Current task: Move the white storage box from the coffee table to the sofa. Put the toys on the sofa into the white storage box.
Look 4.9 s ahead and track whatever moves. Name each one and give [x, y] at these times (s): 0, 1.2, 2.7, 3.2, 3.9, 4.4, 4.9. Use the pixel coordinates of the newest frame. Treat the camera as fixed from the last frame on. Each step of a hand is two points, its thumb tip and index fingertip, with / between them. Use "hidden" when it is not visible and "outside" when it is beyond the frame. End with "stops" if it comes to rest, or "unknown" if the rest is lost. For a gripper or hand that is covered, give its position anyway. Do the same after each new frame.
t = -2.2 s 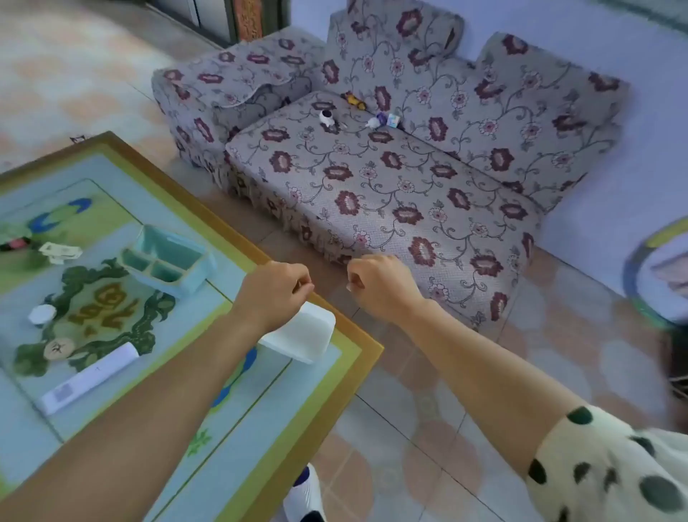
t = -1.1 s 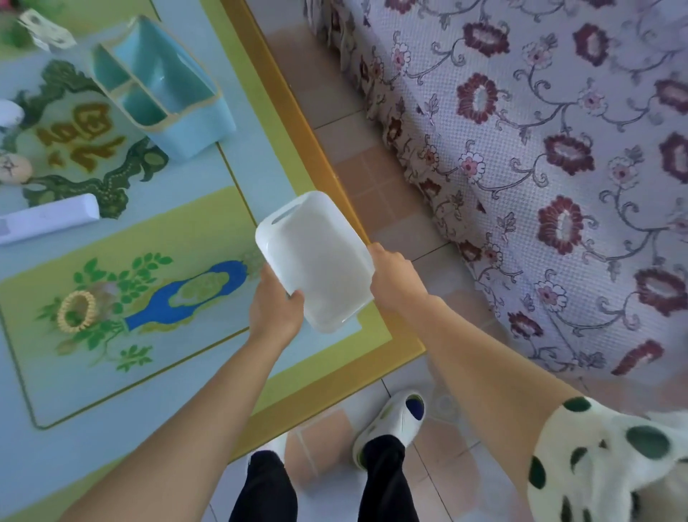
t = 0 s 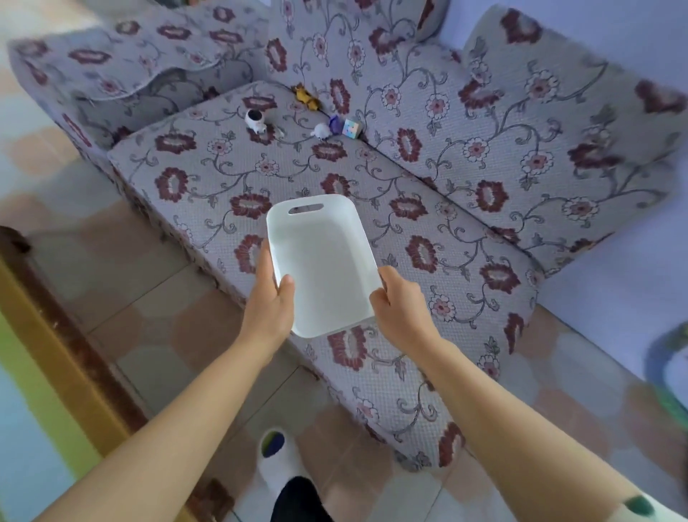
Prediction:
white storage box: [325, 265] [261, 65] [228, 74] [262, 86] [266, 82] [271, 77] [279, 71]
orange toy lion: [306, 98] [306, 98] [306, 98] [306, 98] [307, 87] [268, 50] [265, 70]
left hand: [287, 274]/[273, 233] [233, 69]/[223, 49] [203, 65]/[213, 58] [240, 83]/[251, 73] [245, 81]/[253, 67] [252, 74]/[255, 68] [262, 60]/[264, 64]
right hand: [386, 293]/[389, 298] [307, 82]/[310, 83] [276, 79]/[278, 84] [306, 97]/[310, 97] [306, 94]/[310, 92] [268, 56]/[267, 50] [263, 65]/[265, 74]

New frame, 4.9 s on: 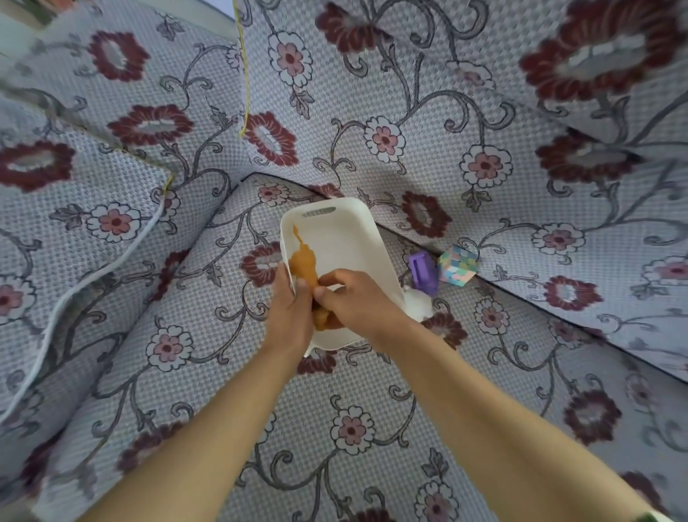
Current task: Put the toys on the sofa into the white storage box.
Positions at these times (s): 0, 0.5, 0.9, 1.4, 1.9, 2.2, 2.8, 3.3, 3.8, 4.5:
white storage box: [340, 267] [389, 280] [401, 283] [396, 285] [411, 290] [401, 294] [372, 286] [367, 293] [373, 293] [394, 306]
orange toy lion: [310, 280] [353, 283] [369, 285] [364, 286] [376, 287] [368, 288] [338, 286] [336, 292] [340, 293] [359, 298]
pastel puzzle cube: [457, 266] [456, 265] [456, 265] [458, 261] [426, 252] [399, 252] [376, 244] [371, 256] [377, 255] [388, 275]
white plush lamb: [416, 305] [416, 305] [416, 305] [416, 305] [416, 305] [416, 305] [416, 305] [416, 305] [449, 264] [370, 240]
left hand: [303, 272]/[296, 253] [348, 278]/[352, 261] [365, 276]/[370, 268] [361, 277]/[365, 264] [373, 276]/[366, 257] [362, 278]/[367, 258] [330, 278]/[339, 259] [329, 284]/[333, 269] [334, 284]/[337, 268] [354, 287]/[356, 267]
right hand: [312, 289]/[314, 289] [435, 258]/[419, 256] [465, 264]/[479, 260] [456, 263]/[473, 258] [422, 273]/[432, 227] [403, 272]/[402, 231] [427, 231]/[429, 211] [410, 326]/[418, 291] [448, 275]/[462, 255] [373, 250]/[374, 226]

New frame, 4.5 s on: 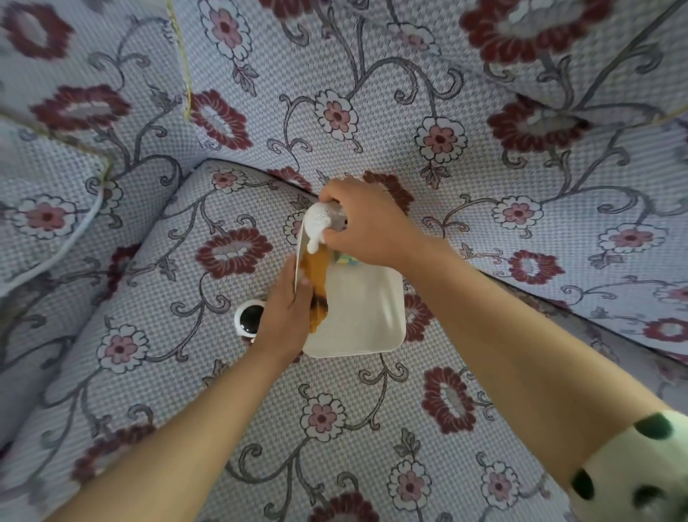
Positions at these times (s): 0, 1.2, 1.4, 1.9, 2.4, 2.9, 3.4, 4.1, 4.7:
white storage box: [350, 288] [332, 273] [329, 269] [319, 272] [308, 270] [270, 290] [185, 319] [113, 382] [115, 384]
orange toy lion: [316, 283] [302, 275] [298, 273] [288, 276] [273, 276] [233, 300] [148, 338] [70, 410] [78, 412]
pastel puzzle cube: [346, 258] [340, 238] [337, 234] [326, 236] [312, 228] [274, 239] [183, 265] [101, 337] [104, 340]
white plush lamb: [321, 222] [310, 225] [306, 221] [293, 224] [273, 216] [221, 236] [114, 273] [34, 350] [42, 354]
purple plastic toy piece: hidden [384, 248] [382, 255] [378, 254] [390, 231] [271, 304] [191, 331] [120, 394] [124, 397]
white astronaut toy with black visor: [251, 319] [251, 319] [251, 319] hidden hidden hidden hidden [234, 335] [232, 323]
left hand: [306, 271]/[310, 251] [290, 267]/[298, 256] [286, 265]/[299, 259] [276, 267]/[282, 251] [258, 267]/[261, 247] [217, 295]/[224, 267] [126, 333]/[141, 307] [40, 415]/[53, 385] [48, 419]/[69, 395]
right hand: [323, 231]/[325, 206] [384, 262]/[397, 244] [390, 266]/[395, 255] [382, 271]/[392, 249] [395, 229]/[389, 228] [291, 308]/[282, 309] [212, 320]/[199, 329] [244, 353]/[235, 308] [225, 343]/[236, 295]

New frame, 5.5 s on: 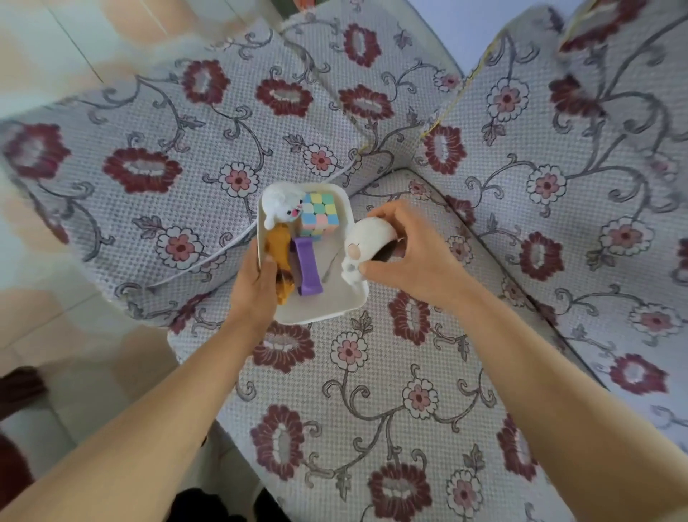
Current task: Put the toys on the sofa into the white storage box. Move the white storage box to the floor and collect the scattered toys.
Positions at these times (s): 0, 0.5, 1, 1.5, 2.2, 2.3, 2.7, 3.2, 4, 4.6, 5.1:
white storage box: [313, 254] [284, 267] [242, 272] [78, 266] outside outside outside outside outside outside outside
orange toy lion: [279, 259] [252, 277] [209, 285] [39, 288] outside outside outside outside outside outside outside
pastel puzzle cube: [318, 213] [288, 223] [241, 223] [64, 208] outside outside outside outside outside outside outside
white plush lamb: [282, 203] [252, 218] [202, 223] [4, 216] outside outside outside outside outside outside outside
purple plastic toy piece: [306, 266] [280, 281] [239, 284] [81, 282] outside outside outside outside outside outside outside
white astronaut toy with black visor: [369, 245] [304, 250] [258, 256] [85, 244] outside outside outside outside outside outside outside
left hand: [268, 252]/[273, 237] [238, 269]/[242, 250] [188, 279]/[200, 264] outside/[26, 276] outside outside outside outside outside outside outside
right hand: [356, 269]/[369, 222] [288, 272]/[317, 231] [249, 284]/[271, 229] [95, 277]/[93, 214] outside outside outside outside outside outside outside

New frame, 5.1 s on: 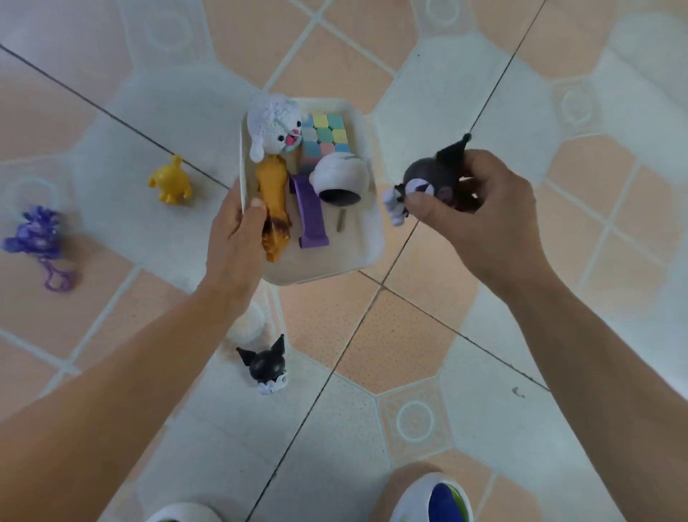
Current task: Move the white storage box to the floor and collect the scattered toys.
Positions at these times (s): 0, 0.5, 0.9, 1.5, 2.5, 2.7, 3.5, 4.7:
white storage box: [311, 192] [253, 123] [173, 114] [106, 177] [27, 256] [32, 248] [44, 244] [117, 285]
orange toy lion: [274, 206] [219, 145] [147, 140] [68, 207] outside [2, 283] [18, 279] [80, 315]
pastel puzzle cube: [325, 138] [253, 54] [155, 32] [74, 102] outside outside [1, 175] [94, 223]
white plush lamb: [275, 124] [196, 47] [92, 32] outside outside outside outside [21, 235]
purple plastic toy piece: [308, 211] [259, 142] [190, 146] [116, 208] [40, 284] [50, 275] [61, 268] [122, 307]
white astronaut toy with black visor: [341, 180] [282, 98] [200, 77] [128, 144] [44, 222] [50, 213] [68, 209] [141, 258]
black pointy-eared Kuromi figure: [430, 183] [301, 146] [228, 136] [172, 206] [94, 275] [95, 270] [99, 247] [176, 313]
small round black figure: [204, 320] [204, 320] [204, 320] [204, 320] [153, 229] outside [72, 334] [120, 374]
black pointy-eared Kuromi figure: [265, 365] [265, 365] [265, 365] [265, 365] [265, 365] [265, 365] [265, 365] [210, 270]
left hand: [255, 198]/[275, 191] [197, 136]/[218, 121] [122, 137]/[142, 121] [32, 203]/[50, 184] outside outside outside [35, 315]/[58, 291]
right hand: [410, 186]/[431, 162] [281, 186]/[310, 113] [225, 168]/[231, 87] [129, 151]/[154, 131] [133, 244]/[150, 214] outside [36, 326]/[52, 316] [185, 305]/[206, 257]

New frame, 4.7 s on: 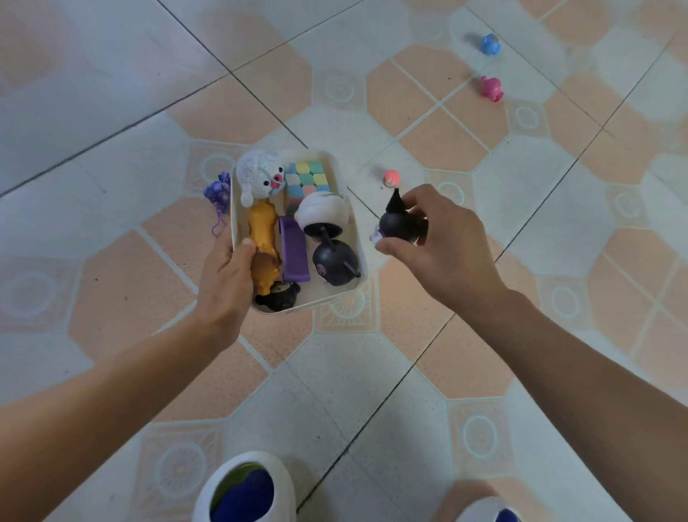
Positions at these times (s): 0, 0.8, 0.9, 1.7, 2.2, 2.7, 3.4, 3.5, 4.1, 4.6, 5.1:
white storage box: [298, 230] [270, 218] [259, 214] [138, 224] [166, 215] [238, 204] [285, 204] [283, 205] [265, 203] [264, 199] [302, 200]
orange toy lion: [264, 245] [238, 235] [229, 233] [104, 246] [133, 235] [206, 220] [253, 219] [251, 219] [236, 218] [235, 217] [270, 215]
pastel puzzle cube: [306, 181] [278, 167] [265, 163] [129, 170] [159, 162] [237, 152] [292, 154] [289, 156] [269, 155] [268, 154] [295, 138]
white plush lamb: [261, 175] [231, 162] [217, 160] [72, 177] [105, 166] [193, 151] [252, 149] [247, 151] [228, 154] [226, 152] [269, 147]
purple plastic toy piece: [294, 249] [268, 231] [256, 227] [140, 236] [164, 226] [234, 214] [276, 197] [274, 199] [257, 198] [257, 196] hidden
white astronaut toy with black visor: [323, 215] [297, 202] [286, 196] [161, 200] [187, 192] [258, 185] [305, 184] [303, 185] [287, 187] [286, 185] hidden
black pointy-eared Kuromi figure: [335, 262] hidden hidden [191, 239] [213, 232] [279, 226] [292, 227] [294, 227] [303, 228] [303, 225] [342, 238]
small round black figure: [278, 298] [254, 288] [246, 284] [139, 293] [161, 283] [224, 269] [267, 270] [265, 270] [250, 264] [251, 263] [283, 265]
black pointy-eared Kuromi figure: [398, 223] [278, 273] [276, 270] [167, 269] [192, 261] [256, 252] [296, 261] [295, 257] [279, 251] [281, 249] [316, 252]
purple keychain toy: [219, 194] [219, 194] [219, 194] [219, 194] [248, 181] [267, 151] [277, 221] [276, 220] [268, 224] [268, 222] [303, 223]
small yellow toy: [326, 180] [326, 180] [326, 180] [326, 180] [326, 180] hidden hidden hidden [324, 180] [343, 156] [301, 172]
left hand: [244, 233]/[255, 224] [219, 224]/[234, 214] [207, 223]/[221, 214] [85, 247]/[100, 238] [111, 233]/[128, 221] [191, 212]/[205, 198] [239, 210]/[253, 195] [237, 210]/[249, 196] [219, 211]/[224, 199] [218, 208]/[226, 197] [257, 210]/[272, 188]
right hand: [377, 241]/[399, 212] [293, 276]/[274, 249] [283, 272]/[265, 235] [241, 202]/[219, 166] [240, 196]/[245, 176] [254, 160]/[266, 144] [274, 224]/[284, 218] [284, 213]/[288, 214] [319, 182]/[319, 153] [323, 157]/[333, 144] [294, 182]/[297, 155]

